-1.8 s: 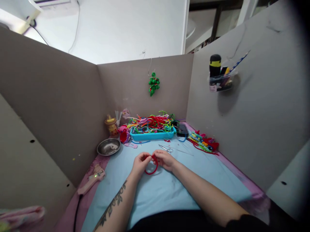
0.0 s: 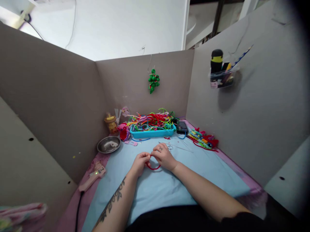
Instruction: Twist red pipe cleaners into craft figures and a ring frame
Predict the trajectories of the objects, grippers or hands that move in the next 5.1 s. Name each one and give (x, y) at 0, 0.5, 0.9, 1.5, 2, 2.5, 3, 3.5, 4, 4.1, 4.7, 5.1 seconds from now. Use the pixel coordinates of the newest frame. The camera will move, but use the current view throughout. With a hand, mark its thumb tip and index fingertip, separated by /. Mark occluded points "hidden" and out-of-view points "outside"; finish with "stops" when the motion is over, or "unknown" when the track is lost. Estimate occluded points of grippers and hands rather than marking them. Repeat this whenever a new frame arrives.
red pipe cleaner ring: (153, 162) (154, 162) (153, 158) (152, 157) (152, 160) (154, 160) (153, 161) (153, 160) (154, 151) (153, 153) (153, 161) (152, 162)
right hand: (154, 155)/(150, 156) (154, 155)/(152, 155) (153, 152)/(153, 156) (153, 154)/(152, 154) (153, 154)/(151, 154) (153, 158)/(154, 159) (152, 159)/(154, 161) (154, 157)/(153, 160) (157, 147)/(158, 150) (156, 148)/(157, 151) (154, 153)/(152, 151) (154, 154)/(150, 153)

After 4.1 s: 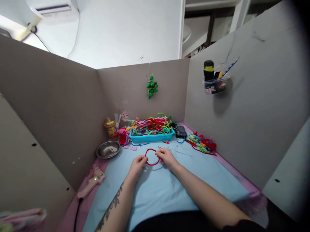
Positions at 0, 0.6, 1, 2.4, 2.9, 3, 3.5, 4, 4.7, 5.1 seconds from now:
red pipe cleaner ring: (153, 157) (152, 166) (151, 167) (150, 161) (151, 160) (151, 160) (153, 163) (153, 163) (151, 158) (152, 158)
right hand: (156, 152)/(157, 155) (153, 157)/(151, 155) (154, 159)/(150, 158) (154, 156)/(153, 155) (155, 155)/(154, 152) (155, 155)/(154, 152) (154, 156)/(153, 155) (155, 155)/(154, 157) (155, 155)/(154, 153) (154, 155)/(154, 152)

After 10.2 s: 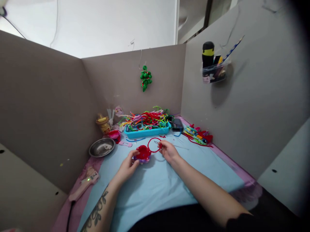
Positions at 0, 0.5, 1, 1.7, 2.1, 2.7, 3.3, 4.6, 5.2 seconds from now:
red pipe cleaner ring: (155, 145) (149, 147) (150, 146) (152, 145) (154, 143) (154, 147) (144, 154) (152, 147) (151, 148)
red and purple pipe cleaner figure: (143, 155) (141, 153) (147, 152) (146, 153) (149, 154) (140, 154) (142, 155) (121, 134) (120, 140)
left hand: (139, 160)/(139, 153) (144, 162)/(143, 156) (141, 153)/(144, 150) (144, 157)/(144, 153) (153, 169)/(139, 148) (134, 153)/(139, 149) (133, 152)/(142, 149) (126, 141)/(122, 129) (114, 137)/(117, 133)

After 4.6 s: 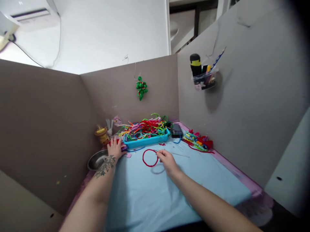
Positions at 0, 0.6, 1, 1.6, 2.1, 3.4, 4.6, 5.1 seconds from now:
red pipe cleaner ring: (151, 158) (150, 159) (150, 159) (147, 162) (146, 176) (147, 176) (146, 164) (148, 172)
red and purple pipe cleaner figure: (120, 145) (120, 151) (119, 148) (121, 152) stops
left hand: (125, 152)/(121, 140) (114, 149)/(117, 144) (116, 145)/(117, 146) (134, 155)/(134, 153) (143, 166)/(145, 166) (143, 169)/(143, 173) (139, 165)/(142, 162) (143, 167)/(144, 169)
right hand: (157, 153)/(158, 157) (157, 154)/(157, 156) (157, 154)/(157, 157) (154, 157)/(155, 159) (147, 165)/(148, 169) (148, 167)/(147, 168) (152, 161)/(149, 158) (149, 164)/(148, 164)

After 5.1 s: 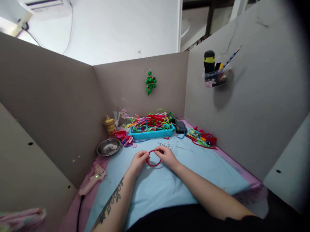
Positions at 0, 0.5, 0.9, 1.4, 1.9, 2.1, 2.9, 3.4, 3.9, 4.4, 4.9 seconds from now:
red pipe cleaner ring: (154, 158) (155, 160) (152, 157) (151, 154) (151, 151) (151, 154) (150, 164) (147, 159) (146, 159) (149, 157) hidden
left hand: (149, 153)/(150, 156) (151, 154)/(150, 158) (148, 152)/(147, 154) (147, 152)/(147, 151) (146, 151)/(146, 151) (147, 151)/(147, 151) (151, 169)/(148, 154) (149, 164)/(144, 151) (146, 163)/(143, 154) (151, 156)/(149, 147) (155, 154)/(154, 147)
right hand: (155, 151)/(154, 152) (155, 153)/(155, 155) (153, 153)/(152, 149) (155, 152)/(153, 150) (154, 153)/(153, 150) (154, 155)/(153, 152) (154, 170)/(149, 156) (154, 165)/(151, 151) unknown

